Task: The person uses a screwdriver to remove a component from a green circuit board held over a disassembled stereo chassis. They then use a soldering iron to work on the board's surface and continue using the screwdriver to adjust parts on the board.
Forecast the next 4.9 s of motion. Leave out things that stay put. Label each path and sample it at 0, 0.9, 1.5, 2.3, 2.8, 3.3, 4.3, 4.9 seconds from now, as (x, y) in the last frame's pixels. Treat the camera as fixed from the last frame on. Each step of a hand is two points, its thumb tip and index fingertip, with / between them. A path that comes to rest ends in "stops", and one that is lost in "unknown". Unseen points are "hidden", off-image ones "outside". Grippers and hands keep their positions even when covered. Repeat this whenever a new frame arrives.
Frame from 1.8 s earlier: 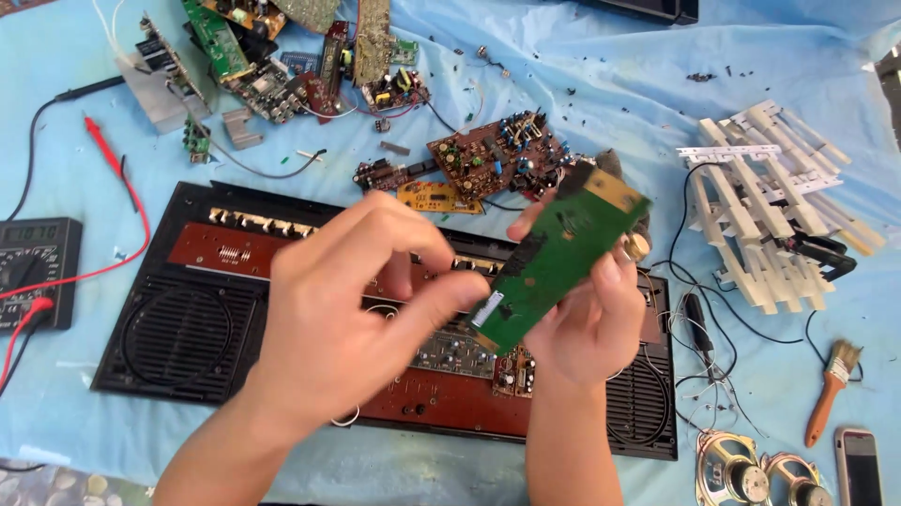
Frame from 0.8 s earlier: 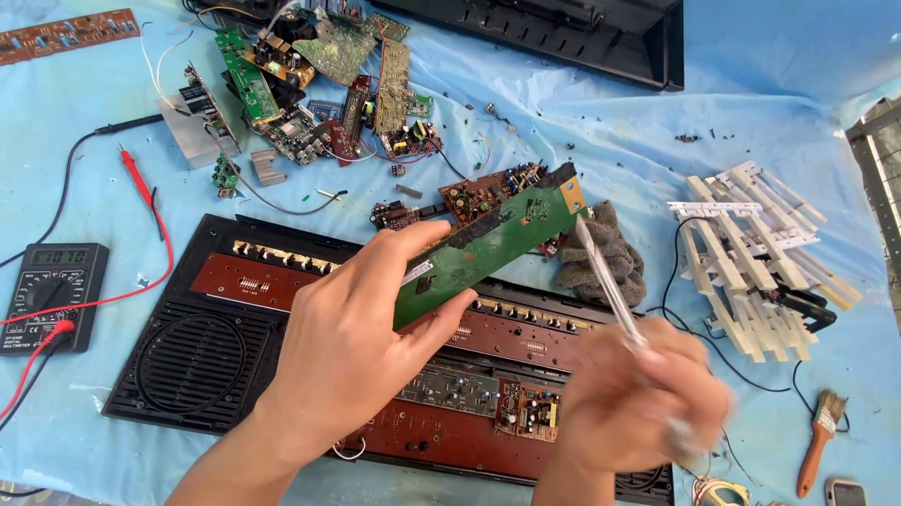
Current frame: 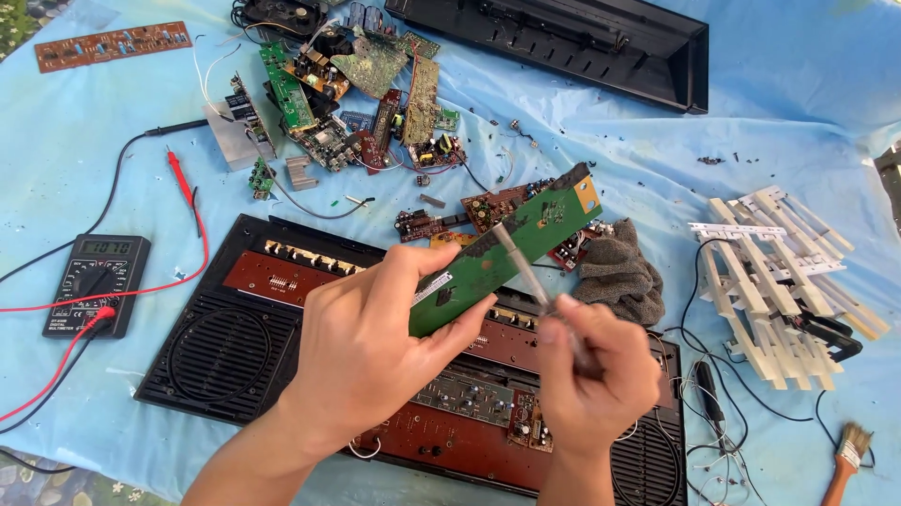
long green circuit board: (498, 253) (489, 251) (514, 264) (491, 244) (486, 249) (490, 254) (497, 259) (504, 271)
metal screwdriver: (550, 305) (530, 320) (526, 319) (520, 327) (629, 310) (551, 318) (537, 328) (570, 320)
left hand: (484, 299)/(440, 257) (473, 294)/(436, 251) (501, 309)/(459, 276) (476, 295)/(430, 254) (468, 298)/(421, 261) (477, 301)/(432, 263) (476, 307)/(435, 263) (485, 319)/(439, 276)
right hand: (551, 319)/(560, 319) (534, 332)/(545, 315) (527, 337)/(542, 321) (523, 345)/(537, 329) (632, 337)/(654, 327) (545, 335)/(567, 324) (541, 343)/(562, 327) (568, 338)/(601, 328)

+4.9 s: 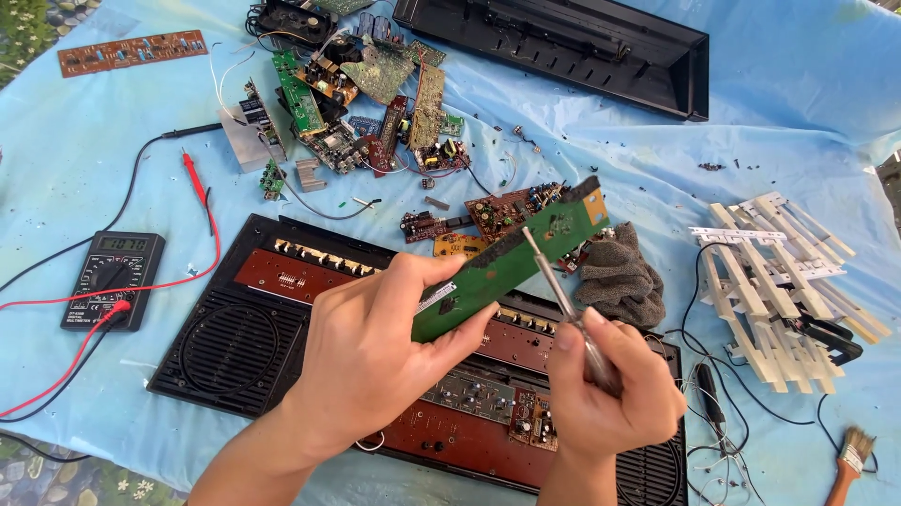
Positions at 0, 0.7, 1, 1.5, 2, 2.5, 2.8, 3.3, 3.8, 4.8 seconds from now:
long green circuit board: (507, 261) (497, 247) (496, 247) (495, 250) (494, 246) (482, 219) (483, 222) (479, 220) (481, 225) (483, 226)
metal screwdriver: (570, 312) (525, 322) (528, 317) (539, 317) (564, 272) (543, 253) (519, 263) (525, 267) (562, 247) (521, 257)
left hand: (489, 308)/(445, 266) (481, 291)/(438, 252) (480, 291)/(442, 251) (477, 296)/(439, 257) (481, 291)/(443, 253) (474, 259)/(439, 224) (476, 259)/(442, 224) (483, 248)/(436, 227) (482, 259)/(439, 231) (482, 259)/(440, 234)
right hand: (568, 329)/(600, 320) (527, 337)/(551, 322) (531, 334)/(555, 319) (538, 334)/(561, 320) (565, 288)/(571, 291) (543, 267)/(550, 267) (522, 272)/(526, 275) (528, 275)/(532, 268) (561, 249)/(564, 247) (524, 264)/(528, 265)

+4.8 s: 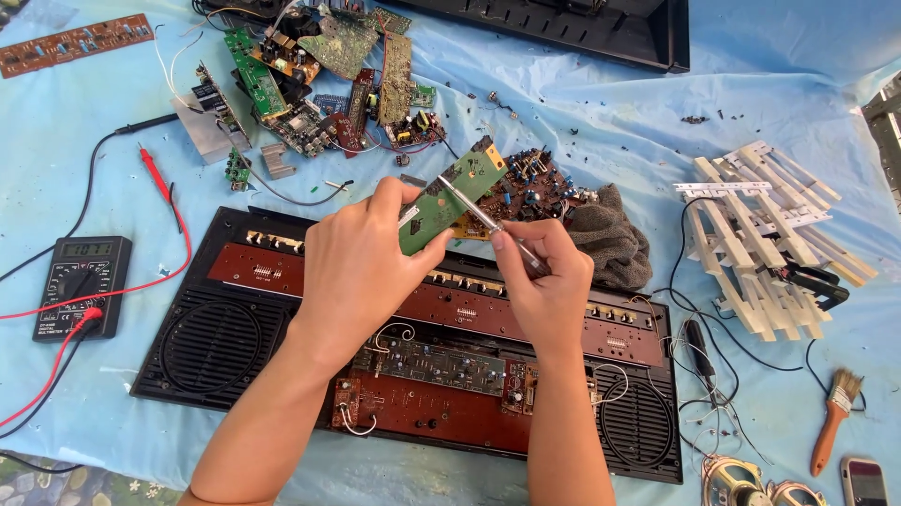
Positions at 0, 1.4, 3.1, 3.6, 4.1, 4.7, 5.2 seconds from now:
long green circuit board: (450, 197) (449, 155) hidden hidden hidden (376, 369) (336, 353)
metal screwdriver: (493, 226) (605, 188) hidden hidden (270, 331) (360, 322) (310, 321)
left hand: (452, 232)/(407, 209) (443, 209)/(413, 177) unknown
right hand: (496, 233)/(501, 233) (590, 228)/(606, 208) outside outside outside outside/(568, 475) outside

